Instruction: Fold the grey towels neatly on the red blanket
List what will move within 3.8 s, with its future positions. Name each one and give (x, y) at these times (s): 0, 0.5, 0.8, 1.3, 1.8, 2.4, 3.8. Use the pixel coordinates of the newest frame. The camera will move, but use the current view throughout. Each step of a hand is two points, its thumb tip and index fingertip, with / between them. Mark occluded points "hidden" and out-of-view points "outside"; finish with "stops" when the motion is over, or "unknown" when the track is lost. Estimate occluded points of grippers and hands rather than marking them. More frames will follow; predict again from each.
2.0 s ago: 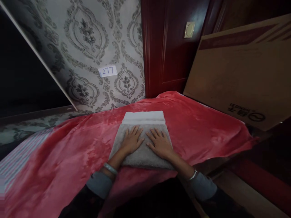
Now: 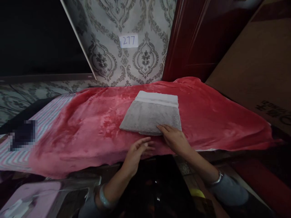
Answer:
left hand: (147, 141)/(149, 138) (152, 128)/(151, 118) (153, 131)/(151, 120) (139, 128)/(140, 119) (134, 128)/(131, 121) (148, 108)/(148, 101) (144, 118)/(143, 109)
right hand: (165, 135)/(155, 127) (157, 126)/(155, 119) (155, 129)/(152, 119) (154, 129)/(152, 119) (152, 116)/(152, 107) (150, 118)/(151, 108) (154, 115)/(156, 108)

